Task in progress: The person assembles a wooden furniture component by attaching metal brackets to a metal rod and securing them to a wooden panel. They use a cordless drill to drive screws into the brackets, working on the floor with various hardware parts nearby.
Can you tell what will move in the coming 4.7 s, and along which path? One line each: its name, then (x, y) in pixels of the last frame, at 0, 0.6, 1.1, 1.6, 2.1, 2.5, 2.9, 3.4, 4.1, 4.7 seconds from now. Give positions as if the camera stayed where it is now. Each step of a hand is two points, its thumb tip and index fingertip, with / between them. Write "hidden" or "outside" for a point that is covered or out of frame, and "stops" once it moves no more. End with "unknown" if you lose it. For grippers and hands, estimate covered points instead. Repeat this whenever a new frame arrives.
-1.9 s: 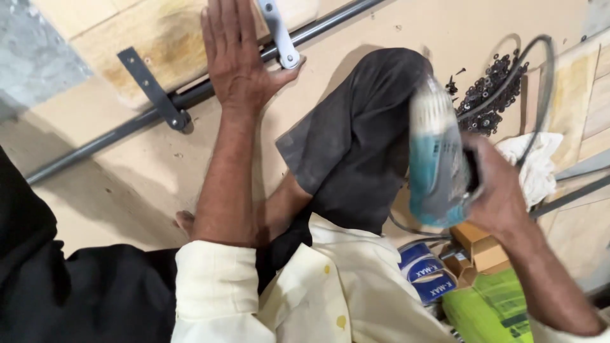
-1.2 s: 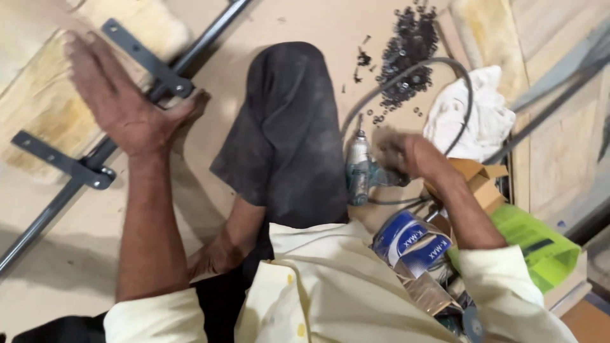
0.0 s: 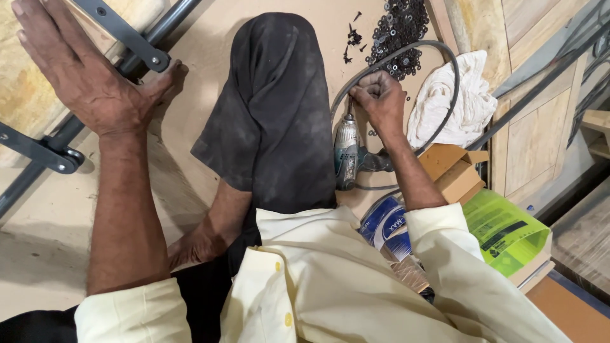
teal power drill: (347, 155) (347, 155) (352, 155) (391, 135) (113, 13) outside outside outside outside (98, 1)
black screw: (351, 97) (348, 99) (334, 80) (315, 53) (59, 0) outside outside hidden hidden hidden
left hand: (165, 71)/(51, 2) (162, 68)/(52, 1) (161, 63)/outside (175, 68)/outside (182, 74)/outside (183, 69)/outside (184, 65)/(52, 2) (182, 68)/(65, 5) (180, 59)/(70, 2) (170, 68)/(60, 4)
right hand: (357, 88)/(361, 87) (354, 93)/(363, 88) (363, 174)/(363, 143) (369, 127)/(383, 104) (186, 64)/(171, 1) (179, 42)/outside (163, 26)/outside outside outside (144, 25)/outside

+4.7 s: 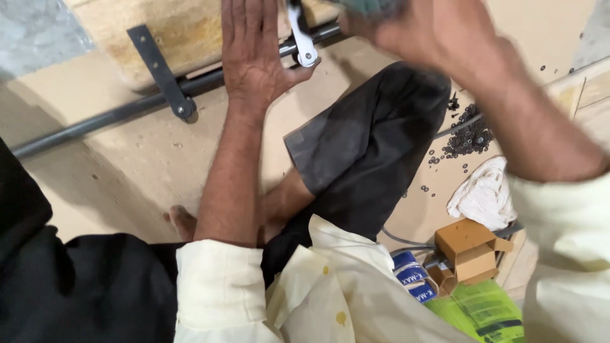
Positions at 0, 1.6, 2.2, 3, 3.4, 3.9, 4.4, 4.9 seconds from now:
left hand: (306, 67)/outside (224, 118)/(146, 30) (224, 108)/(155, 28) (219, 107)/(151, 21) (223, 105)/(159, 20) (228, 108)/(155, 19) (227, 102)/(151, 25) (223, 106)/(151, 23)
right hand: (360, 34)/(378, 4) outside outside outside outside outside outside outside

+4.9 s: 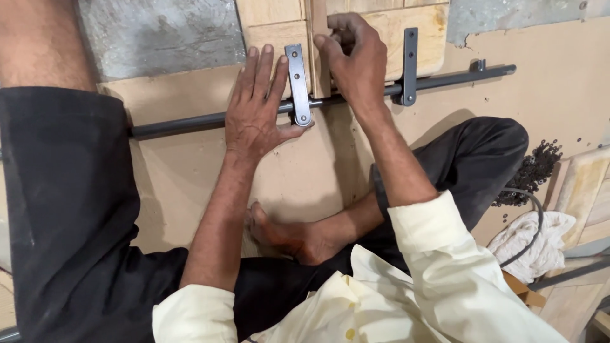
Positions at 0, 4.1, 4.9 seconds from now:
narrow wooden strip: (319, 48) hidden (328, 75)
left hand: (308, 130)/(284, 57) (305, 125)/(288, 64) (289, 133)/(279, 79)
right hand: (319, 39)/(330, 23) (340, 53)/(348, 53) (510, 177)/(513, 175)

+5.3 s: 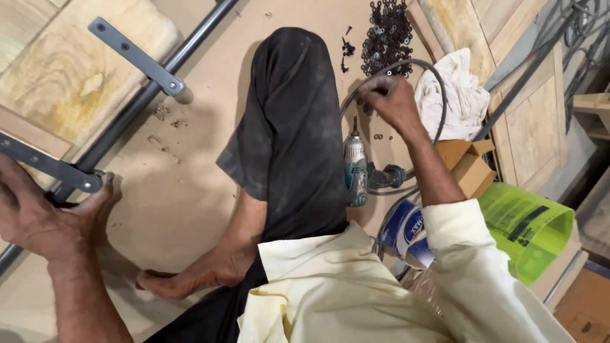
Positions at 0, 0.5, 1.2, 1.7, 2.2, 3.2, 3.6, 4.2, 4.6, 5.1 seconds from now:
teal power drill: (356, 170) (356, 170) (356, 170) (356, 170) (356, 184) (35, 206) (54, 183) outside outside (31, 141)
black screw: (358, 96) (355, 114) (350, 138) (351, 137) (286, 140) (45, 152) (45, 145) hidden hidden hidden
left hand: (106, 193)/(11, 167) (110, 192)/(25, 169) (111, 191)/(29, 159) (109, 187)/(27, 154) (102, 170)/outside (127, 169)/(14, 146) (127, 164)/(35, 144) (126, 161)/(48, 146) (122, 155)/(60, 150) (118, 156)/(57, 149)
right hand: (366, 89)/(364, 87) (372, 155)/(373, 155) (355, 131)/(353, 126) (357, 142)/(356, 134) (372, 200)/(370, 169) (151, 177)/(145, 143) (146, 167)/(144, 140) (65, 179)/(65, 142) (52, 172)/(57, 146) (62, 156)/(69, 128)

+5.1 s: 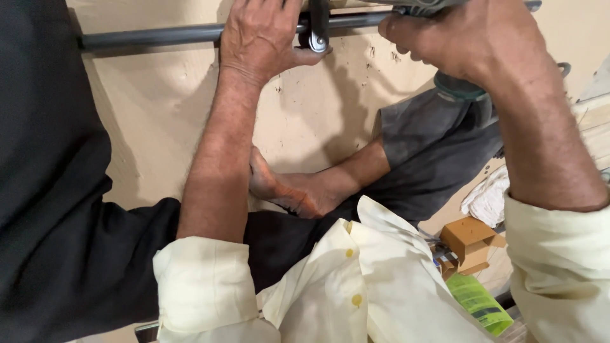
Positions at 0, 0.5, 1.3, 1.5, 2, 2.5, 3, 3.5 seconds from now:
teal power drill: (431, 6) (441, 47) (454, 101) (366, 144) (328, 143) (316, 136) stops
flat metal bracket: (318, 21) (318, 21) (318, 21) (318, 21) (297, 40) (282, 29) (271, 19) (275, 0)
left hand: (313, 48)/(297, 1) (315, 45)/outside (314, 52)/outside (308, 53)/outside (310, 76)/outside (280, 72)/outside (291, 66)/outside (298, 58)/outside

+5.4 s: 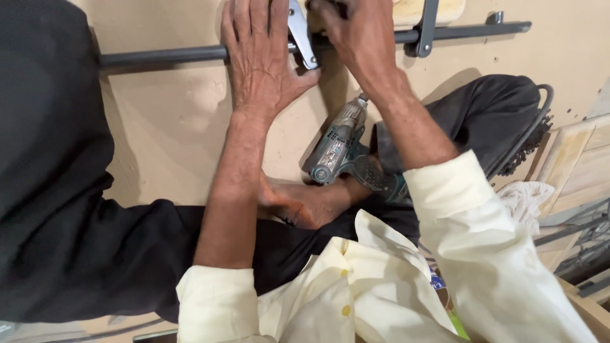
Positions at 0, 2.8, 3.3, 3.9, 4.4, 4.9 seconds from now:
teal power drill: (338, 145) (378, 110) (312, 152) stops
narrow wooden strip: outside outside outside (317, 12) outside outside
right hand: (327, 3)/outside (372, 142)/(384, 113) (337, 167)/(350, 129) outside (583, 136)/(581, 130) (515, 144)/(518, 143)

